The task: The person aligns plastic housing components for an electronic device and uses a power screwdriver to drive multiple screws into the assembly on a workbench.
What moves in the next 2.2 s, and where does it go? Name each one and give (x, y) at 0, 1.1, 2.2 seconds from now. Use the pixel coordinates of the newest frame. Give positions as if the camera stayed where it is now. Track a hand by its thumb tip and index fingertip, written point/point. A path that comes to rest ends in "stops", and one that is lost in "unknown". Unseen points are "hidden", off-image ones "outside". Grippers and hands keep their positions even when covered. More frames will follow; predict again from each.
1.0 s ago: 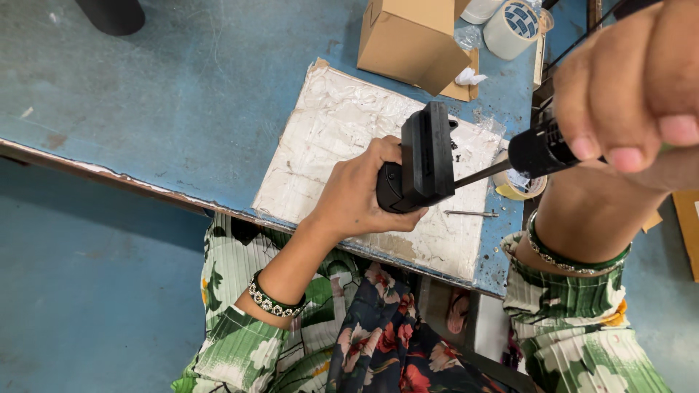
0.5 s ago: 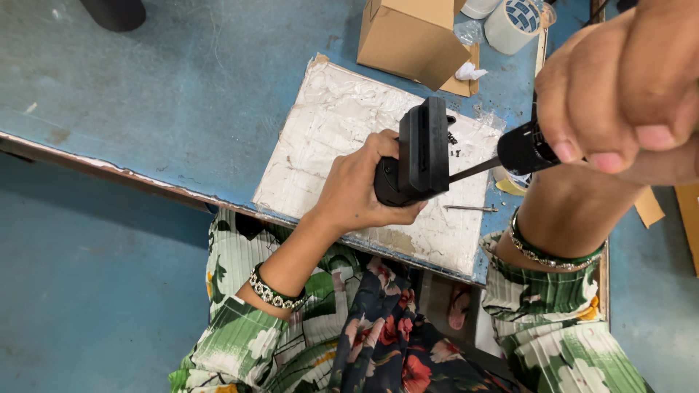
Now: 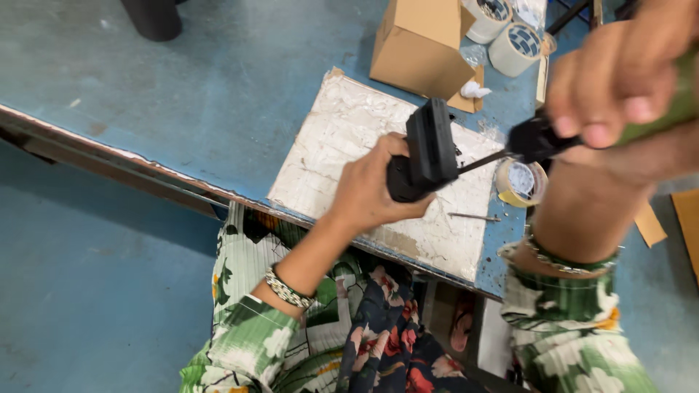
black plastic device housing: (424, 153) (445, 146) (449, 149)
green and black power screwdriver: (590, 122) (572, 125) (545, 133)
left hand: (432, 197)/(407, 149) (445, 183)/(418, 146) (447, 191)/(421, 149)
right hand: (677, 86)/(652, 105) (570, 149)/(631, 94) (523, 88)/(585, 41)

